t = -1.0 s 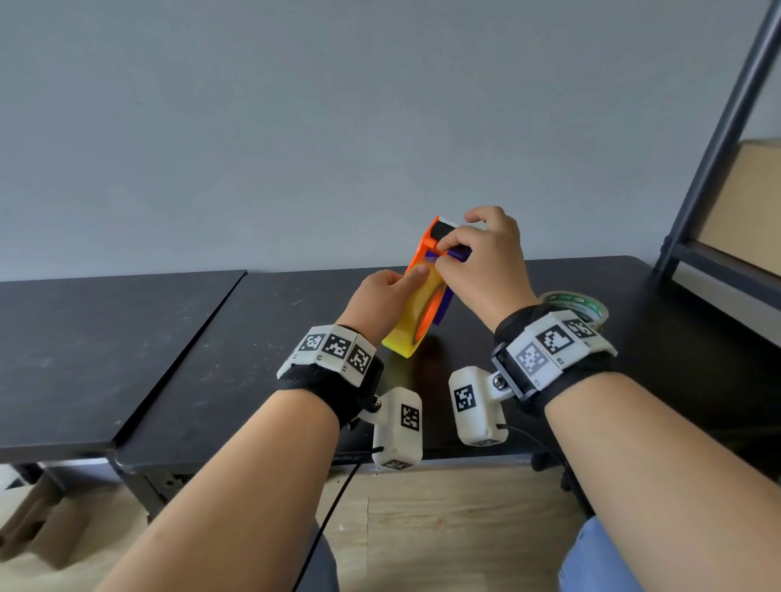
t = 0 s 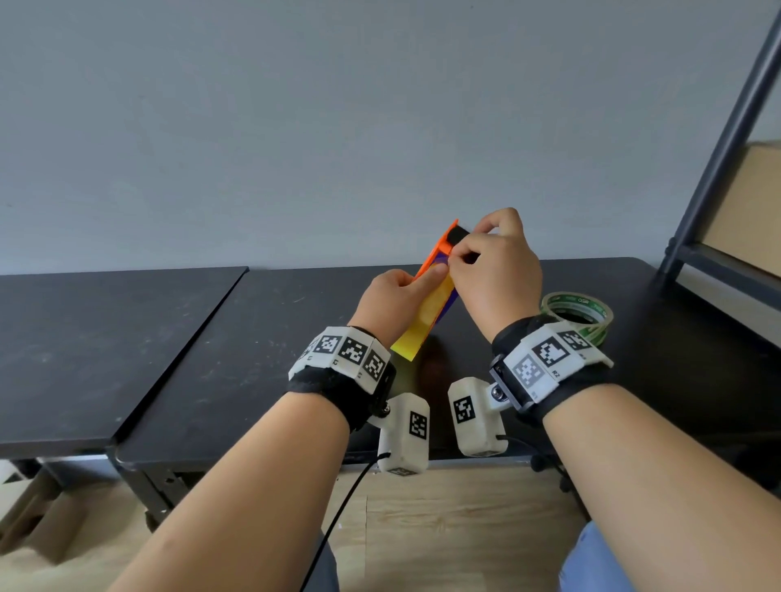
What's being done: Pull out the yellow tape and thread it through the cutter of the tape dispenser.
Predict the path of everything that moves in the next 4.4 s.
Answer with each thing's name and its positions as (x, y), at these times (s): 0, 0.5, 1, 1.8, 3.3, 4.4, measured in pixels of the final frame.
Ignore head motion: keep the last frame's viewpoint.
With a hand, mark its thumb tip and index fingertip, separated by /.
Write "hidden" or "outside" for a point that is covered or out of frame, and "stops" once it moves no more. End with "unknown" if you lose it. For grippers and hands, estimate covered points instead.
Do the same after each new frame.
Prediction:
orange and blue tape dispenser with yellow tape: (430, 293) (426, 295) (431, 293) (431, 290) (445, 297) (448, 296)
left hand: (442, 260)/(422, 295) (438, 279)/(432, 293) (433, 315)/(439, 300) (437, 301)/(439, 296) (451, 279)/(447, 297) (448, 300)/(434, 265)
right hand: (463, 253)/(461, 267) (455, 254)/(453, 264) (466, 254)/(458, 260) (434, 247)/(436, 254) (477, 242)/(481, 251) (502, 235)/(496, 248)

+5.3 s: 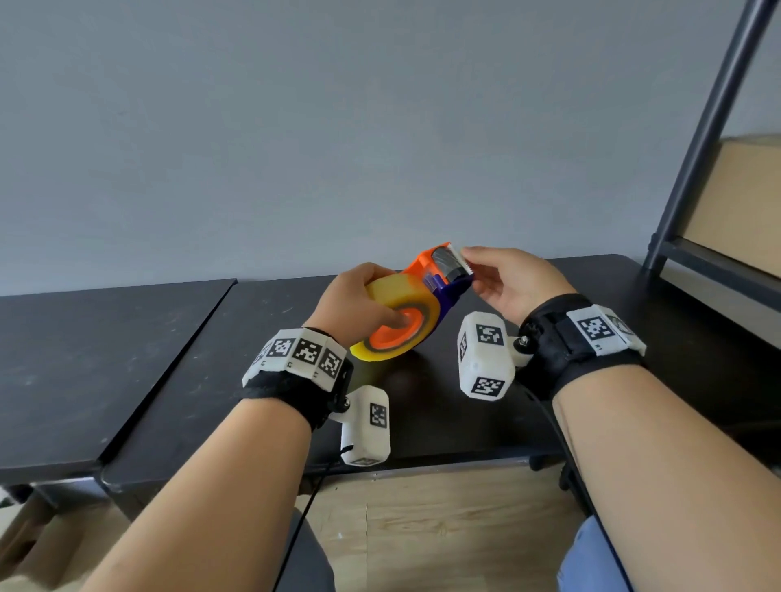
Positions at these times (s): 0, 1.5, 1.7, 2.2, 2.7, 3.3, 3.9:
orange and blue tape dispenser with yellow tape: (412, 305) (401, 304) (401, 304) (402, 306) (409, 307) (414, 287) (418, 279)
left hand: (408, 321)/(399, 279) (402, 320)/(387, 277) (400, 321)/(385, 279) (402, 317)/(390, 285) (399, 316)/(407, 287) (398, 293)/(382, 268) (410, 287)/(404, 282)
right hand: (464, 252)/(464, 250) (481, 257)/(462, 240) (468, 275)/(438, 249) (467, 312)/(439, 280) (450, 298)/(429, 292) (451, 280)/(433, 277) (434, 281)/(434, 263)

